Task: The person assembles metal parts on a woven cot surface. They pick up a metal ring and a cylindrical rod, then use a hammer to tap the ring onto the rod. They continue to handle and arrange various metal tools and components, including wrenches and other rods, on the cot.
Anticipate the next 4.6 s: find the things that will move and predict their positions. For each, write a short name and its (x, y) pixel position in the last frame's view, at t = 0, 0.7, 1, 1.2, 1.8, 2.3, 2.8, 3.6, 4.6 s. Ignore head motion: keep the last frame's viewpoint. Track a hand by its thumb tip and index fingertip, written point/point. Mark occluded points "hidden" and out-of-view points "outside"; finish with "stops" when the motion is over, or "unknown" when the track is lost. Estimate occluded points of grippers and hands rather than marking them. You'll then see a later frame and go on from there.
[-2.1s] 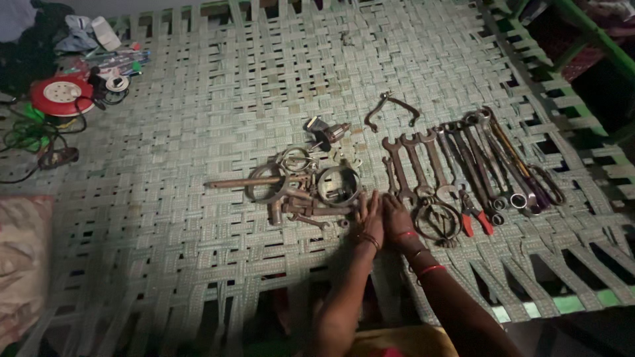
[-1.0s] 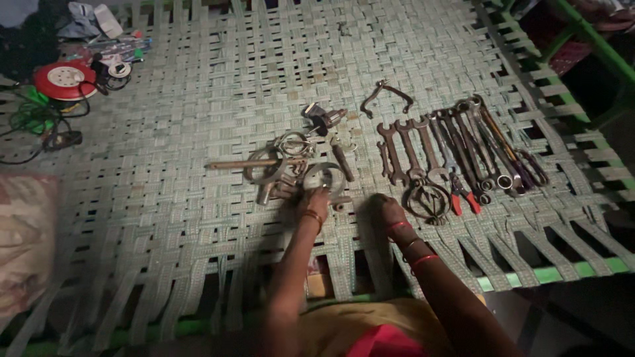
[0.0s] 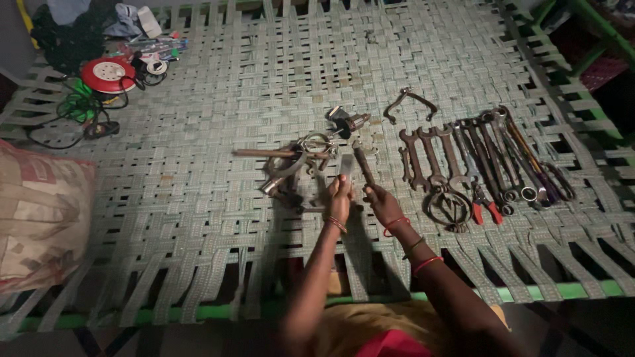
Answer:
large steel band clamp ring: (345, 175) (382, 185) (385, 190) (389, 184) (387, 191) (397, 180) (395, 186) (393, 194) (432, 149)
left hand: (341, 175)/(348, 184) (376, 174)/(375, 192) (378, 176)/(380, 189) (382, 179)/(383, 192) (377, 174)/(377, 194) (385, 178)/(387, 194) (388, 181)/(391, 194) (380, 187)/(380, 205) (433, 137)/(428, 155)
right hand: (367, 190)/(367, 185) (392, 182)/(393, 181) (393, 182)/(387, 169) (398, 178)/(397, 170) (394, 179)/(383, 169) (405, 176)/(406, 169) (403, 185)/(395, 171) (403, 188)/(394, 174) (437, 152)/(436, 148)

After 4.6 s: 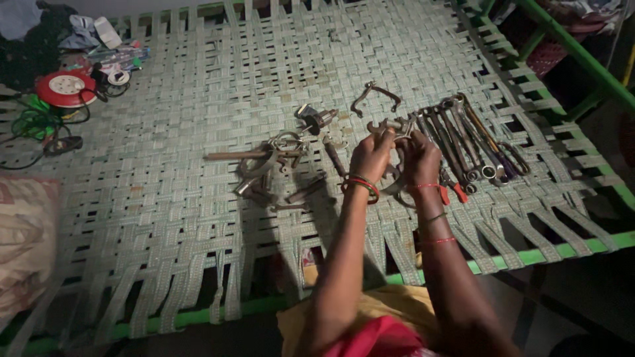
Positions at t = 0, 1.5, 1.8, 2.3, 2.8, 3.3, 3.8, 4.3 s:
large steel band clamp ring: (396, 139) (375, 175) (376, 177) (374, 172) (380, 188) (378, 171) (385, 181) (385, 171)
left hand: (394, 127)/(393, 145) (362, 163)/(366, 172) (364, 165)/(366, 174) (355, 162)/(371, 176) (375, 166)/(375, 186) (359, 159)/(361, 182) (376, 163)/(377, 189) (370, 161)/(378, 180)
right hand: (402, 142)/(400, 138) (385, 166)/(379, 168) (385, 165)/(387, 160) (384, 172)/(379, 174) (387, 170)/(380, 157) (380, 179)/(380, 181) (390, 165)/(383, 155) (393, 171)/(390, 170)

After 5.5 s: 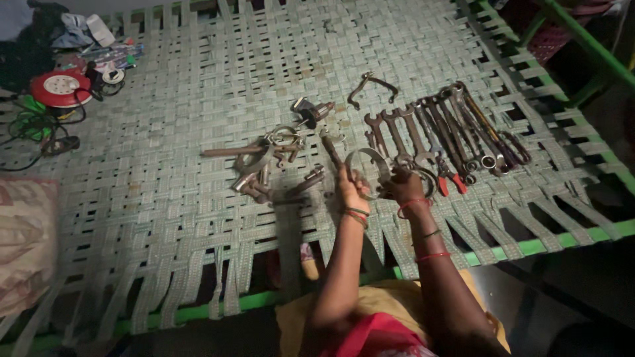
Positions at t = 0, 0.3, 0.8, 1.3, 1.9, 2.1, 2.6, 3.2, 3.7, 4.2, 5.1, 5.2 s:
large steel band clamp ring: (368, 173) (381, 189) (381, 185) (382, 185) (386, 185) (387, 185) (389, 185) (387, 194) (389, 194) (376, 199) stops
left hand: (341, 164)/(351, 173) (361, 172)/(360, 177) (361, 174)/(363, 173) (362, 162)/(364, 163) (367, 162)/(365, 167) (364, 158)/(369, 164) (371, 160)/(368, 157) (369, 164)/(367, 159) (371, 164)/(369, 165) (357, 178)/(356, 169) (358, 186)/(357, 181) (363, 189)/(359, 176)
right hand: (384, 181)/(385, 173) (394, 184)/(396, 180) (395, 182)/(393, 178) (395, 170)/(393, 163) (398, 167)/(396, 159) (402, 167)/(400, 159) (402, 166)/(402, 158) (396, 161)/(393, 172) (398, 162)/(403, 180) (393, 173)/(387, 185) (396, 196)/(395, 189) (396, 196)/(396, 190)

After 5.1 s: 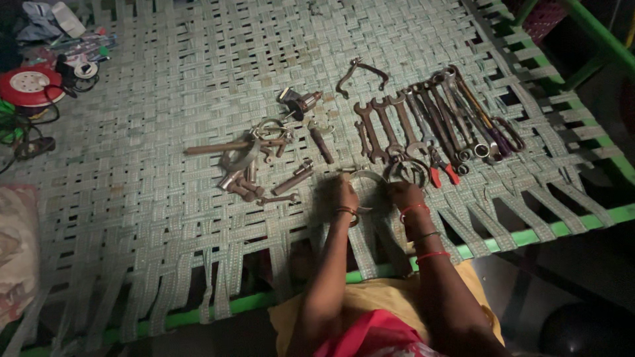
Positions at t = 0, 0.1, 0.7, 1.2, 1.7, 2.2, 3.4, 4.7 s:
left hand: (350, 180)/(349, 175) (356, 183)/(352, 170) (375, 212)/(364, 173) (370, 209)/(365, 180) (362, 209)/(370, 189) (363, 187)/(361, 179) (302, 177)/(300, 175) (307, 186)/(300, 169)
right hand: (389, 190)/(388, 182) (390, 190)/(390, 184) (392, 190)/(396, 181) (392, 196)/(396, 192) (391, 193)/(389, 184) (378, 189)/(379, 180) (366, 197)/(368, 190) (358, 198)/(355, 187)

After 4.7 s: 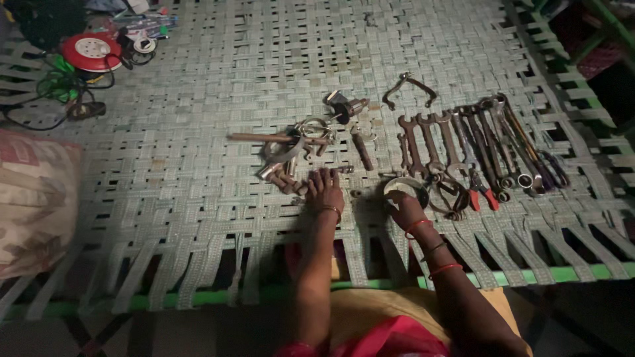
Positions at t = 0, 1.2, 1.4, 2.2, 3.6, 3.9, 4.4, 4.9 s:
large steel band clamp ring: (405, 193) (402, 193) (401, 194) (405, 193) (409, 196) (409, 196) (411, 197) (434, 202)
long rusty metal rod: (274, 138) (273, 140) (283, 142) (326, 165) (321, 167) (325, 173) (304, 158) (423, 154)
dull steel band clamp ring: (282, 149) (280, 152) (284, 153) (301, 127) (329, 179) stops
left hand: (338, 187)/(334, 169) (331, 166)/(299, 141) (328, 170)/(299, 155) (297, 125)/(299, 132) (319, 172)/(307, 158) (322, 178)/(311, 174) (312, 152)/(307, 153) (391, 173)/(386, 176)
right hand: (389, 206)/(387, 195) (384, 208)/(387, 203) (384, 207)/(387, 203) (379, 213)/(388, 201) (386, 208)/(386, 203) (385, 210)/(385, 204) (384, 205)/(387, 197) (402, 169)/(395, 166)

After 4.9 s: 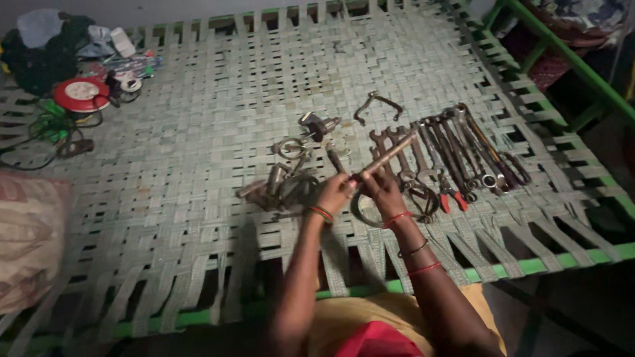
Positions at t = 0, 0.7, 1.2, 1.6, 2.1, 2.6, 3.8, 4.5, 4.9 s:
long rusty metal rod: (382, 160) (394, 181) (413, 142) (434, 110) (370, 145) (343, 171) (333, 168) (344, 168) (349, 158)
left hand: (357, 181)/(354, 184) (368, 203)/(359, 214) (373, 185)/(373, 203) (385, 156)/(387, 160) (399, 185)/(400, 174) (318, 153)/(334, 157) (321, 163)/(340, 171) (344, 168)/(355, 174) (357, 166)/(366, 170)
right hand: (366, 176)/(361, 174) (441, 146)/(414, 153) (414, 151)/(396, 154) (396, 156)/(403, 139) (396, 175)/(395, 167) (366, 200)/(370, 208) (367, 189)/(369, 216) (378, 195)/(374, 207) (385, 187)/(386, 208)

